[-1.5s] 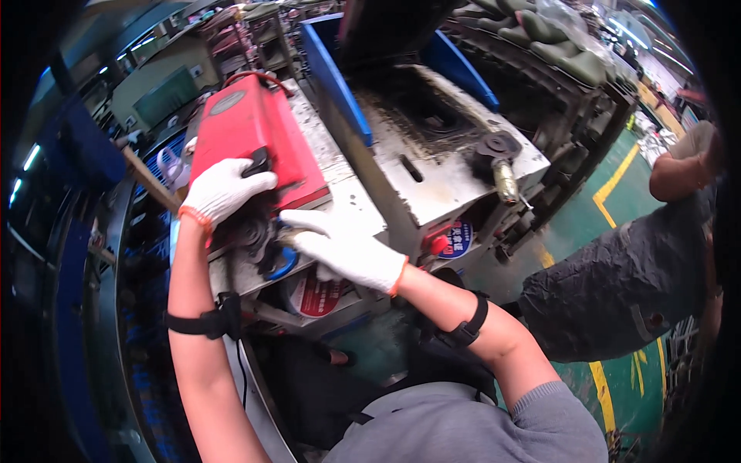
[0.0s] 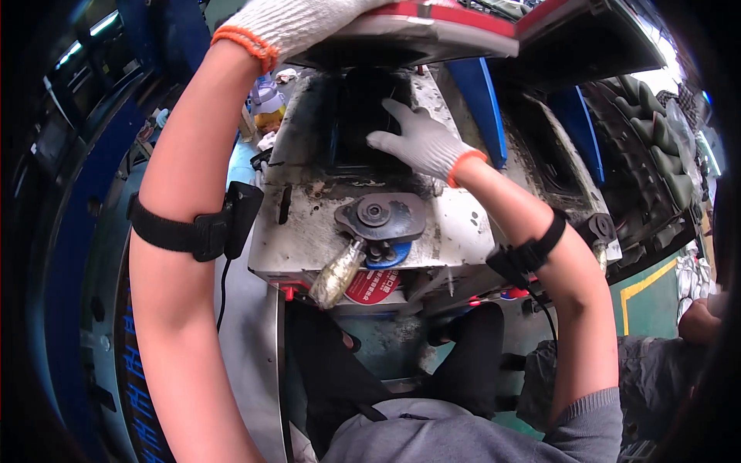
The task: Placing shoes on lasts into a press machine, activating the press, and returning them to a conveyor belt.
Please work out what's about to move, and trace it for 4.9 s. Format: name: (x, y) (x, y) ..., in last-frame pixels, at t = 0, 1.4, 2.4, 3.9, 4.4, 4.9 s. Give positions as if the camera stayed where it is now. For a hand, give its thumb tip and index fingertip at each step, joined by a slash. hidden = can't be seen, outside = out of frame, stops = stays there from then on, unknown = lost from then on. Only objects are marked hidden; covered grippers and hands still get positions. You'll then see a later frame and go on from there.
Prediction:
red press lid: (388, 32) (382, 17) stops
dark shoe on last: (370, 113) (126, 296) hidden hidden hidden hidden
left hand: outside (146, 290)/(135, 289) (529, 239)/(539, 215) (538, 229)/(526, 220) (542, 234)/(531, 227) (545, 233)/(533, 227)
right hand: (376, 140)/(393, 105) (531, 200)/(523, 167) (484, 217)/(485, 205) (481, 224)/(488, 206) (483, 235)/(492, 215) (483, 236)/(496, 211)

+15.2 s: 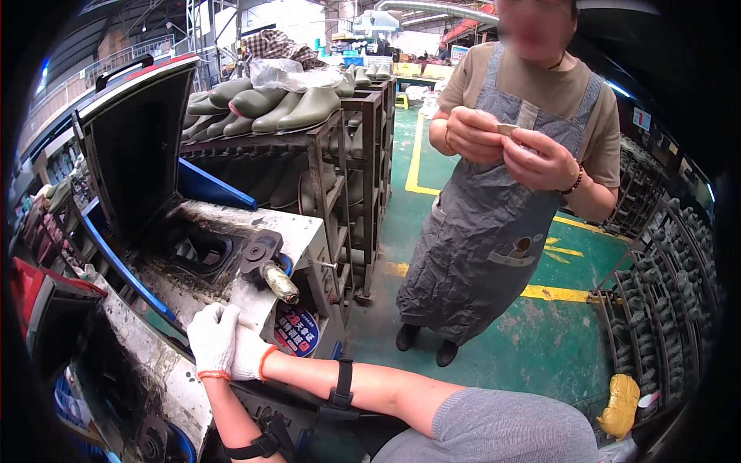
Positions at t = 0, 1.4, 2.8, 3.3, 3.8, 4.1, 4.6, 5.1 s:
left hand: (232, 308)/(226, 320) (229, 313)/(222, 324) (232, 309)/(229, 318) (89, 406)/(75, 366) (74, 402)/(54, 339) (67, 400)/(42, 322) unknown

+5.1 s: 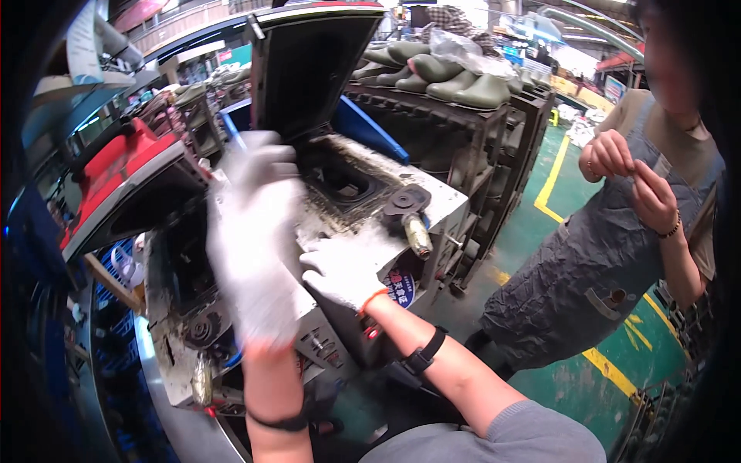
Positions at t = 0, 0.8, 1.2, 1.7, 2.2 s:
left hand: (284, 206)/(267, 149) (354, 254)/(338, 253) (359, 232)/(345, 240) (342, 224)/(334, 195) (357, 230)/(346, 237)
right hand: (303, 275)/(301, 262) (291, 283)/(293, 262) (296, 278)/(296, 259) (284, 277)/(280, 267) (294, 278)/(302, 255)

